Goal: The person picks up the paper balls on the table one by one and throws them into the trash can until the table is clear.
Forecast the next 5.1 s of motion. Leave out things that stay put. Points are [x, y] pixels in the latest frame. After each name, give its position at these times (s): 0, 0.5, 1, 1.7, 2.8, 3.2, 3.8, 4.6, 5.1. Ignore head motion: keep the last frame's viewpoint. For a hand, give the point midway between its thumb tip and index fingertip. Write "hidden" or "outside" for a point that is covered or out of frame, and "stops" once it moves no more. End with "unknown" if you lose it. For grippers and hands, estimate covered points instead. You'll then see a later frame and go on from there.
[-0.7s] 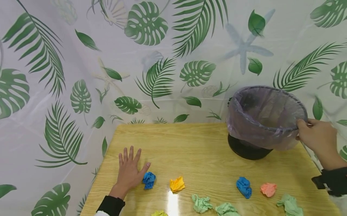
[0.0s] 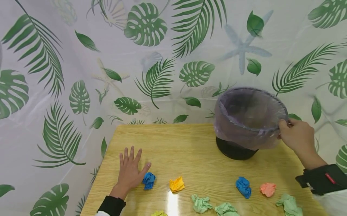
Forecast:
black trash can with purple liner: [247, 123] [227, 124] [207, 124] [202, 124] stops
right hand: [277, 123] [256, 122] [235, 115] [232, 111] [249, 141] [256, 156] [258, 170] [259, 186] [260, 182]

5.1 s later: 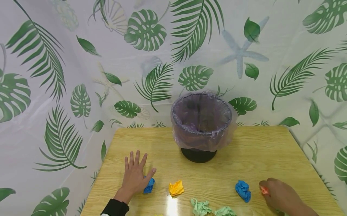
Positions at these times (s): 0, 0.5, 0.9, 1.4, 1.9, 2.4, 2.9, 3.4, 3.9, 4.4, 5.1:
pink paper ball: [264, 191] [260, 166] [254, 144] [239, 125] [221, 115] [211, 115] [206, 119] hidden hidden hidden hidden
right hand: [260, 185] [254, 162] [249, 141] [236, 123] [220, 114] [211, 114] [206, 118] [207, 115] [224, 114] [244, 124] [247, 143]

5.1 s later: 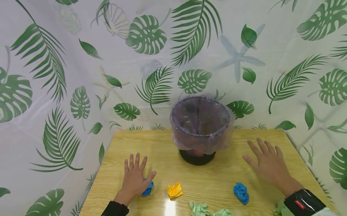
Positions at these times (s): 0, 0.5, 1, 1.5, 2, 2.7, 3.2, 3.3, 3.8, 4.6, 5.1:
blue paper ball: [147, 188] [147, 188] [149, 185] [150, 186] [151, 181] [155, 156] [165, 137] [168, 134] [181, 119] [198, 116] hidden
left hand: [159, 159] [160, 162] [161, 176] [161, 181] [162, 176] [166, 151] [175, 134] [177, 131] [189, 118] [204, 115] [203, 116]
right hand: [245, 145] [245, 152] [244, 154] stops

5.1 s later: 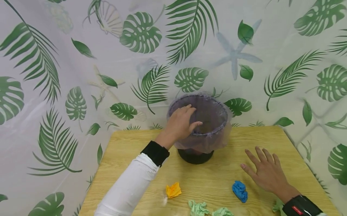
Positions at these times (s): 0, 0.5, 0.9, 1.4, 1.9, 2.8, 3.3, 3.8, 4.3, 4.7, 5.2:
yellow paper ball: [130, 193] [130, 193] [130, 193] [130, 193] [130, 193] [133, 187] [134, 185] [136, 183] [144, 166] [149, 150] [159, 135]
left hand: [201, 115] [189, 118] [175, 124] [161, 137] [155, 148] [144, 173] [141, 179] [144, 177] [152, 163] [157, 147] [165, 132]

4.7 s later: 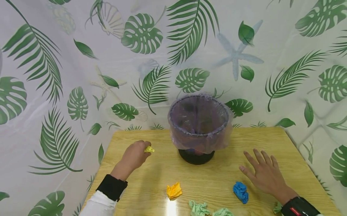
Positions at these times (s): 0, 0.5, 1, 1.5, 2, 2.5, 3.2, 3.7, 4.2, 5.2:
yellow paper ball: [149, 149] [157, 134] [168, 118] [186, 114] [197, 118] hidden hidden hidden hidden hidden
left hand: [158, 148] [166, 133] [177, 117] [193, 113] [203, 116] [204, 116] [180, 121] [168, 131] [163, 142] unknown

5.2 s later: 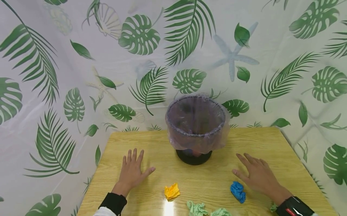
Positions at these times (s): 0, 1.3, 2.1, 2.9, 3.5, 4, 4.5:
blue paper ball: [238, 191] [236, 190] [240, 172] [241, 135] [225, 116] [211, 114] [203, 132]
right hand: [235, 158] [232, 185] [236, 168] [234, 132] [221, 114] [208, 113] [205, 115]

